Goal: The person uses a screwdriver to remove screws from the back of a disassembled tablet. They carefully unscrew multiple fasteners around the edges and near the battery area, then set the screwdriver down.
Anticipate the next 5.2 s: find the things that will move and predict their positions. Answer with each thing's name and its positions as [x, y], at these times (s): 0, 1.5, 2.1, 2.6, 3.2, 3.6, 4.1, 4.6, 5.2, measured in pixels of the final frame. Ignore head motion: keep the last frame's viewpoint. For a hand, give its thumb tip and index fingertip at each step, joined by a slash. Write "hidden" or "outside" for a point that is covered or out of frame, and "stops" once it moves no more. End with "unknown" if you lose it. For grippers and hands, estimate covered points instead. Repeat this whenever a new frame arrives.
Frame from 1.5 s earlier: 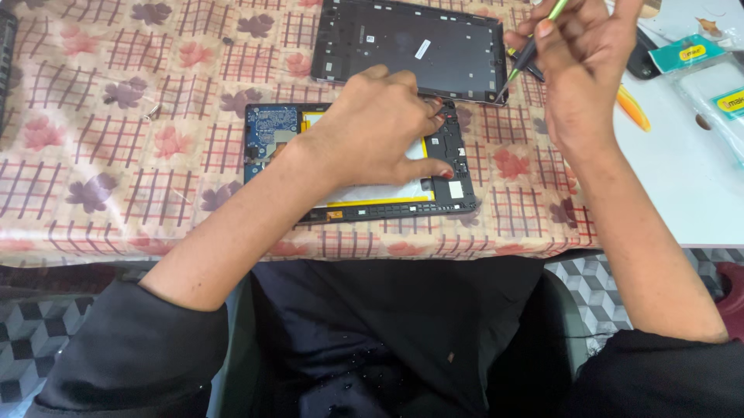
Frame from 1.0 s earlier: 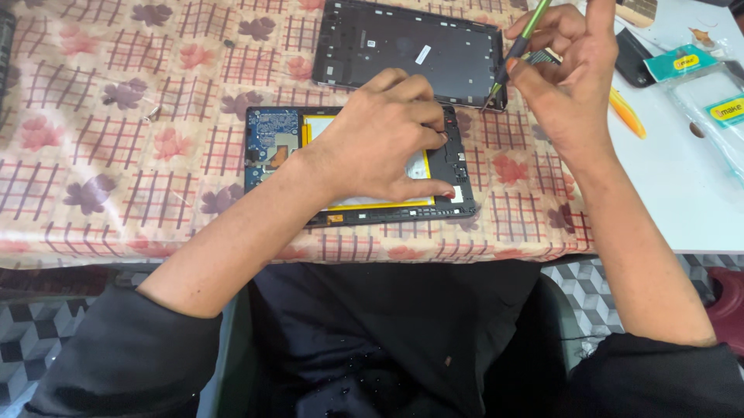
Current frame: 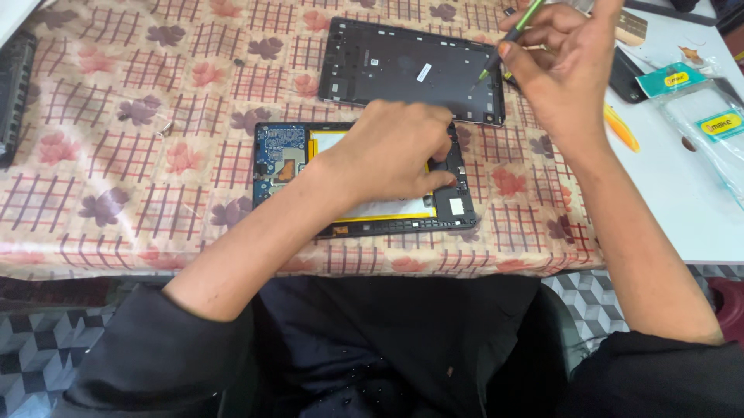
green and black precision screwdriver: [513, 35] [500, 64] [500, 83] [495, 83] [500, 79] [500, 78] [501, 87] [499, 89] [502, 97]
left hand: [450, 183]/[428, 166] [435, 153]/[445, 123] [440, 162]/[450, 146] [441, 165]/[434, 156] [439, 158]/[434, 151] [439, 161]/[431, 154] [443, 175]/[443, 158] [443, 174]/[443, 157] [423, 131]/[432, 125]
right hand: [512, 48]/outside [491, 80]/[540, 5] [487, 93]/[540, 16] [482, 95]/[534, 15] [486, 91]/[551, 11] [486, 93]/[555, 14] [488, 101]/[537, 28] [483, 104]/[532, 29] [501, 115]/[540, 61]

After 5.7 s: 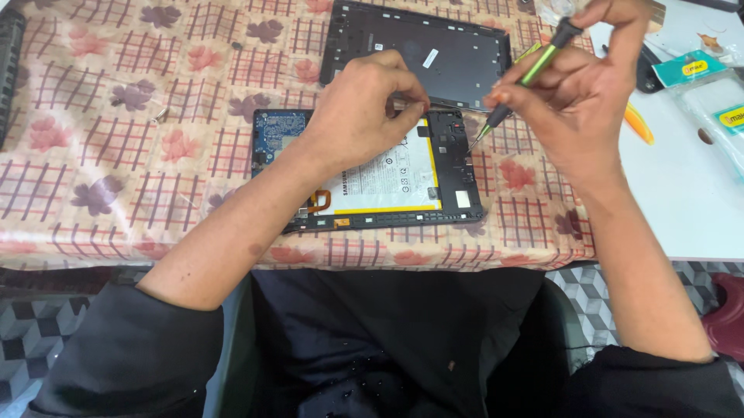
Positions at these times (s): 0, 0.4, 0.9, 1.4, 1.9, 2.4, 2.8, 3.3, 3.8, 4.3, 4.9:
green and black precision screwdriver: [523, 81] [526, 84] [527, 84] [522, 81] [534, 33] [492, 17] [491, 20] [494, 19] [489, 44] [484, 48] [479, 48]
left hand: [418, 108]/[420, 105] [388, 83]/[403, 77] [356, 49]/outside [404, 111]/[420, 118] [416, 142]/[434, 144] [412, 137]/[430, 141] [407, 122]/[423, 127] [401, 114]/[422, 116] [402, 122]/[429, 122] [397, 118]/[426, 122] [423, 125]/[429, 115]
right hand: [504, 84]/[575, 22] [494, 93]/[573, 21] [500, 92]/[575, 22] [508, 89]/[569, 30] [531, 50]/outside [489, 25]/outside [490, 24]/outside [493, 22]/outside [481, 45]/outside [475, 46]/outside [472, 45]/outside

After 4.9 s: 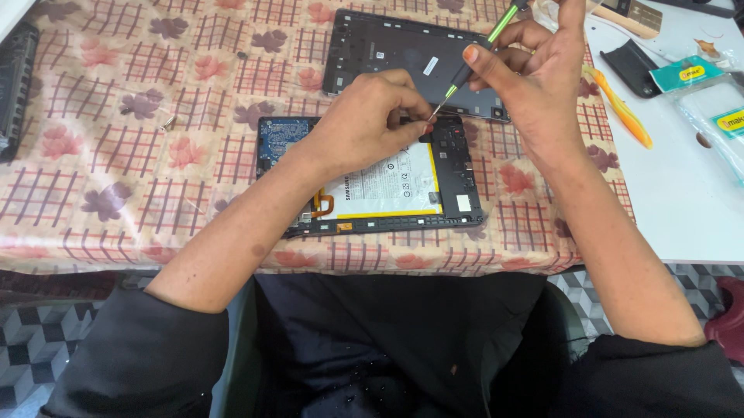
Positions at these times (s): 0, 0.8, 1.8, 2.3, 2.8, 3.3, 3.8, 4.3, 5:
green and black precision screwdriver: [480, 55] [481, 51] [478, 52] [473, 49] [479, 57] [465, 49] [480, 54] [488, 54] [481, 47]
right hand: [473, 51]/outside [475, 50]/outside [475, 64]/outside [470, 79]/outside [449, 68]/outside [479, 49]/outside [466, 55]/outside [471, 59]/outside [475, 60]/outside

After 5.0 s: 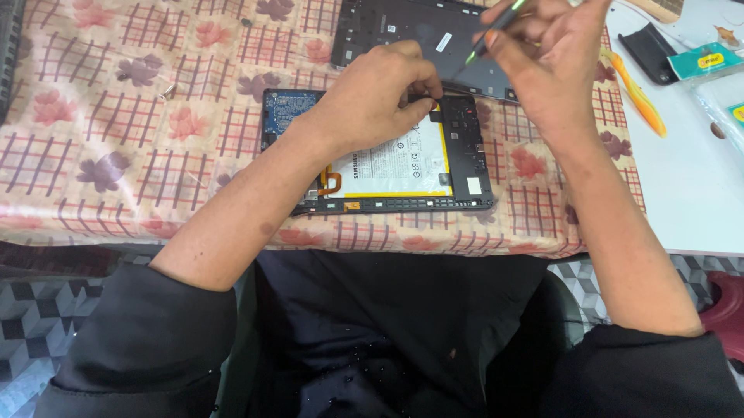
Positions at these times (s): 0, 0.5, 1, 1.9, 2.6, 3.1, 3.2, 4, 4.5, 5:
green and black precision screwdriver: [501, 22] [503, 16] [519, 13] [518, 84] [513, 88] [514, 89] [515, 90] [525, 95] [498, 86] [502, 90]
left hand: [425, 106]/[431, 95] [428, 104]/[431, 94] [431, 109]/[435, 99] [433, 144]/[449, 140] [434, 144]/[451, 139] [434, 147]/[449, 140] [436, 149]/[449, 140] [439, 148]/[449, 135] [438, 150]/[450, 141] [379, 63]/[389, 70]
right hand: [494, 37]/outside [505, 38]/outside [517, 31]/outside [496, 106]/[573, 28] [496, 110]/[567, 32] [499, 113]/[571, 33] [496, 114]/[572, 38] [481, 115]/[565, 44] [487, 105]/[539, 23] [498, 111]/[549, 37]

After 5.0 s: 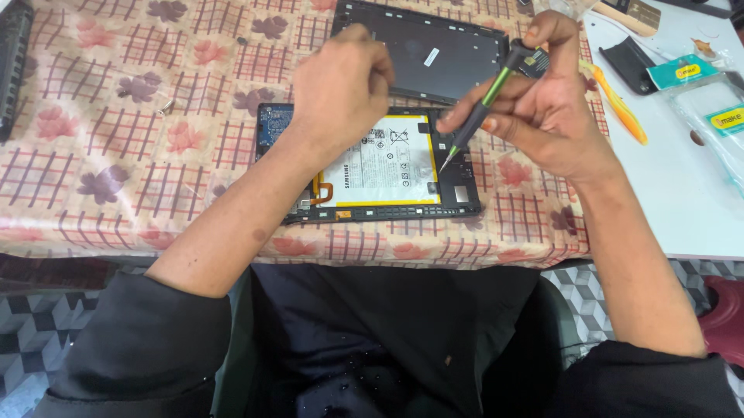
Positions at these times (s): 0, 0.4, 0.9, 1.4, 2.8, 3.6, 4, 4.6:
green and black precision screwdriver: [486, 102] [488, 102] [438, 2] [435, 3] [473, 124] [474, 123] [475, 123] [485, 131]
left hand: [370, 78]/[380, 85] [363, 75]/[369, 81] [367, 78]/[365, 81] [366, 75]/[365, 79] [431, 169]/[442, 156] stops
right hand: [483, 123]/[527, 54] [472, 130]/[527, 47] [446, 1]/outside outside [469, 143]/[495, 57] [470, 144]/[503, 60] [468, 144]/[501, 62] [479, 158]/[525, 74]

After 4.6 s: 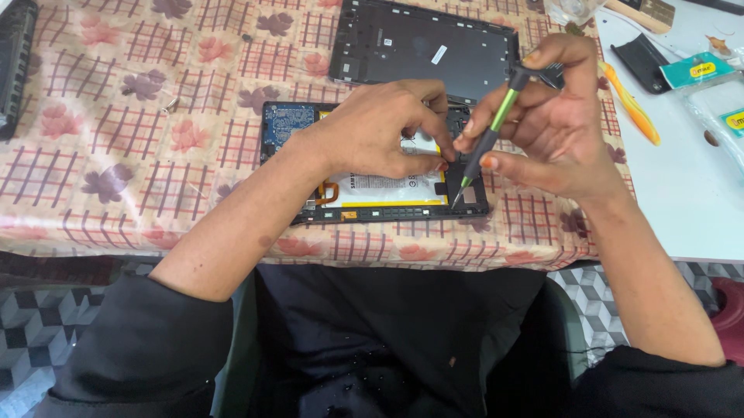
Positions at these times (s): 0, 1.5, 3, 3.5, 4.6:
green and black precision screwdriver: [493, 131] [495, 136] [480, 144] [479, 118] [447, 4]
left hand: [434, 172]/[450, 160] [435, 173]/[447, 160] [427, 175]/[441, 157] [400, 57]/[405, 49] [361, 55]/outside
right hand: [486, 159]/[535, 73] [483, 167]/[526, 77] [473, 175]/[502, 87] [472, 152]/[508, 59] [433, 21]/outside

